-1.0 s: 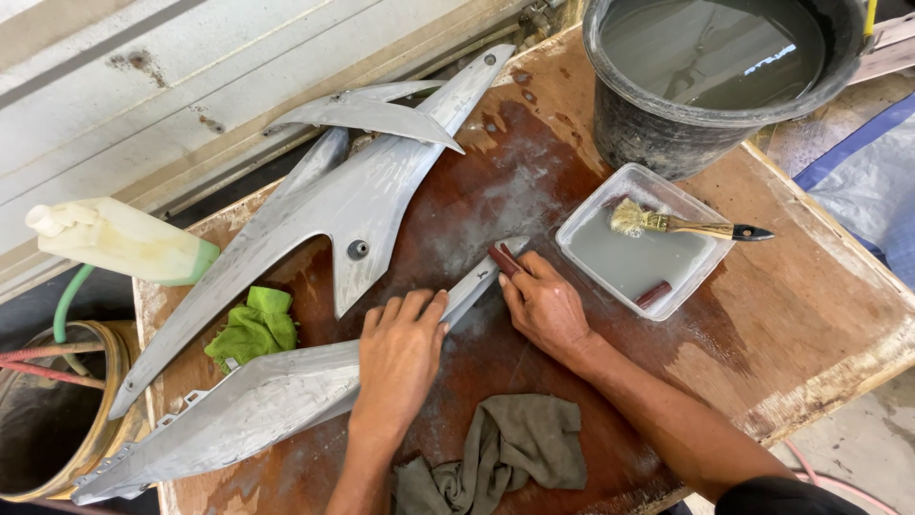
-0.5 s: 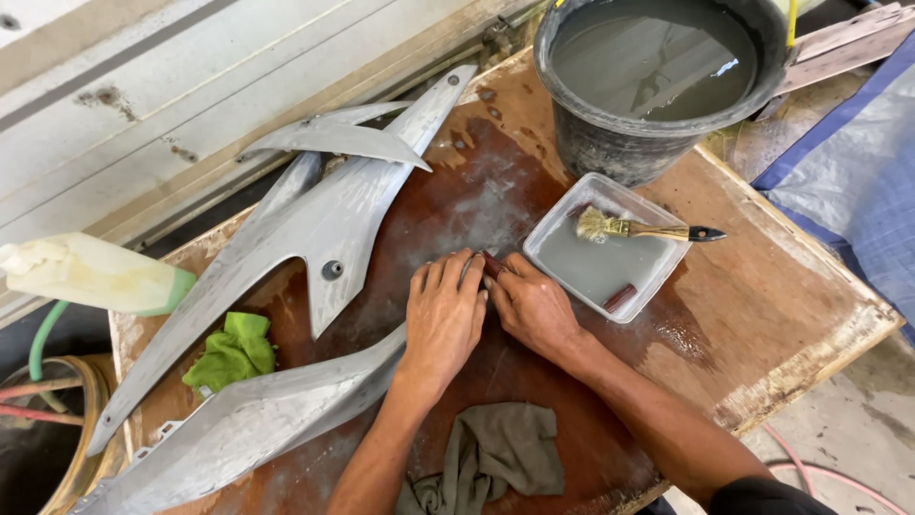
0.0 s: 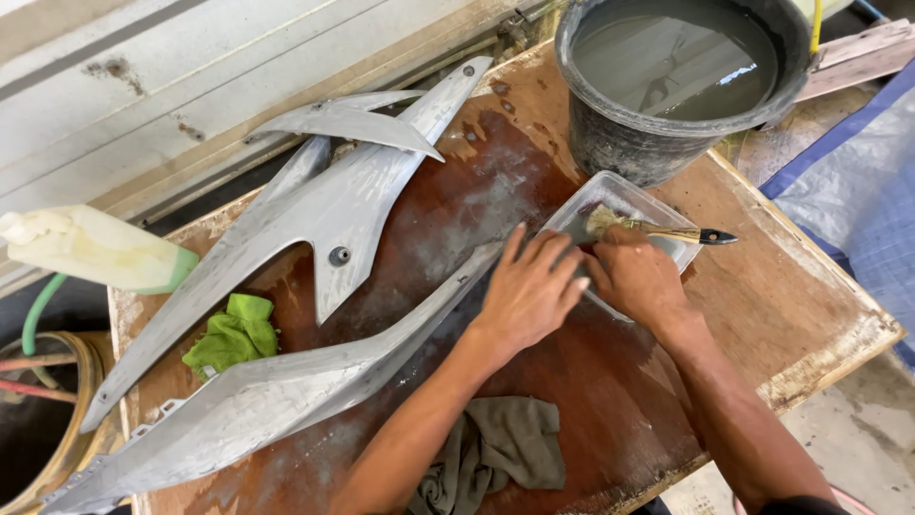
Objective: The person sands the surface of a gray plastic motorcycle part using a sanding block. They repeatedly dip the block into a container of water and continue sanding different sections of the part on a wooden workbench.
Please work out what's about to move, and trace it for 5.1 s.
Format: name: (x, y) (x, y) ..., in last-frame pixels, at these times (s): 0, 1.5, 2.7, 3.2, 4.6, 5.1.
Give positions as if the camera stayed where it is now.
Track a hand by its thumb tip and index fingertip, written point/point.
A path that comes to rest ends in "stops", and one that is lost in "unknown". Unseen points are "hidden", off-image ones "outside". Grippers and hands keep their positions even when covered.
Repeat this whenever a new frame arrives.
dark red sanding block: hidden (426, 318) (444, 308) (455, 296) (468, 289) (455, 315)
long gray plastic motorcycle panel: (283, 393) (265, 393) (275, 387) (276, 387) (280, 385) (284, 384)
left hand: (582, 280)/(578, 253) (387, 366)/(385, 324) (415, 337)/(409, 313) stops
right hand: (584, 260)/(603, 266) (424, 333)/(441, 341) (438, 320)/(450, 329) (450, 311)/(462, 317) (462, 304)/(473, 314) (449, 327)/(450, 327)

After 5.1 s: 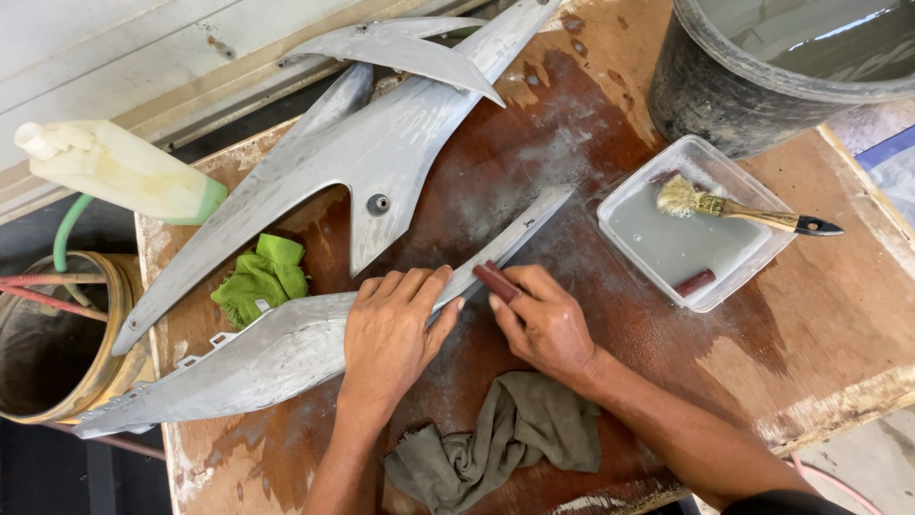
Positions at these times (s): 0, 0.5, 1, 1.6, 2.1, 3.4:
dark red sanding block: (497, 282) (514, 264) (516, 266) (509, 274) (503, 275) (481, 285)
right hand: (490, 295)/(490, 294) (508, 273)/(510, 274) (510, 277)/(513, 283) (505, 286)/(508, 287) (498, 289)/(499, 287) (476, 298)/(478, 296)

